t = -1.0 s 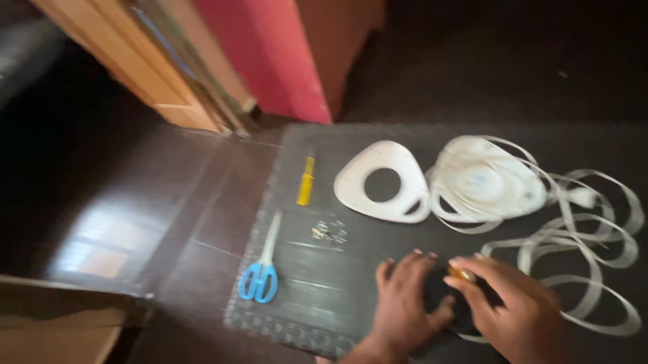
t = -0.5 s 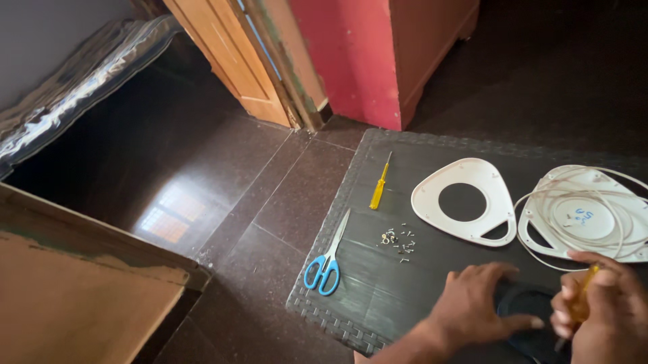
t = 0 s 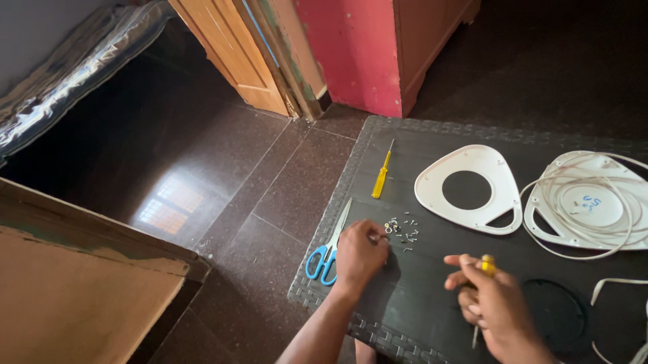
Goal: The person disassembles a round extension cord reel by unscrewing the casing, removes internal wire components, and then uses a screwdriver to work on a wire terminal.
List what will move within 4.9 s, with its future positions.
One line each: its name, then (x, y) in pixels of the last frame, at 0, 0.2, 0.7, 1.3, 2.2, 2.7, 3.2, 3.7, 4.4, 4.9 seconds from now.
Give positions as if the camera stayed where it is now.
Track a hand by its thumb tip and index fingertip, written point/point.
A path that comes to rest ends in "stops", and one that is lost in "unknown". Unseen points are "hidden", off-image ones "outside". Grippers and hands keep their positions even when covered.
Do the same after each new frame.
amber-handled screwdriver: (484, 288) (454, 288) (441, 288) (445, 284) (445, 281) (443, 279) (480, 278) (506, 280) (508, 266) (564, 265)
small screw: hidden hidden hidden hidden hidden (409, 248) (447, 262) (465, 266) (466, 257) (520, 257)
left hand: (379, 239)/(380, 232) (393, 246)/(387, 241) (397, 239)/(398, 234) (394, 238)/(393, 235) (397, 247)/(398, 248) (407, 248)/(408, 247) (446, 260)/(442, 255) (458, 261)/(457, 238) (463, 254)/(452, 222) (486, 259)/(473, 234)
right hand: (468, 261)/(452, 263) (435, 268)/(424, 264) (426, 272)/(418, 260) (426, 268)/(418, 259) (428, 268)/(418, 258) (425, 271)/(417, 260) (456, 259)/(455, 269) (477, 270)/(467, 271) (473, 261)/(471, 259) (530, 264)/(524, 264)

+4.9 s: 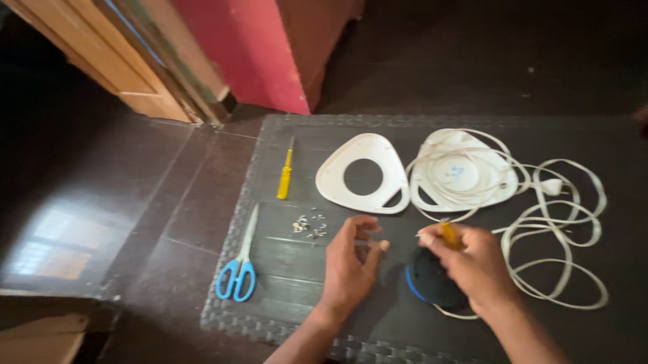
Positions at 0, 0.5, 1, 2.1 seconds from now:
amber-handled screwdriver: (451, 236) (501, 263) (498, 254) (444, 269)
small screw: (417, 236) (472, 265) (468, 257) hidden
left hand: (386, 244)/(372, 223) (436, 292)/(408, 262) (433, 292)/(412, 259) (433, 297)/(415, 254)
right hand: (424, 241)/(421, 241) (477, 269)/(474, 268) (473, 259)/(471, 256) (428, 274)/(430, 266)

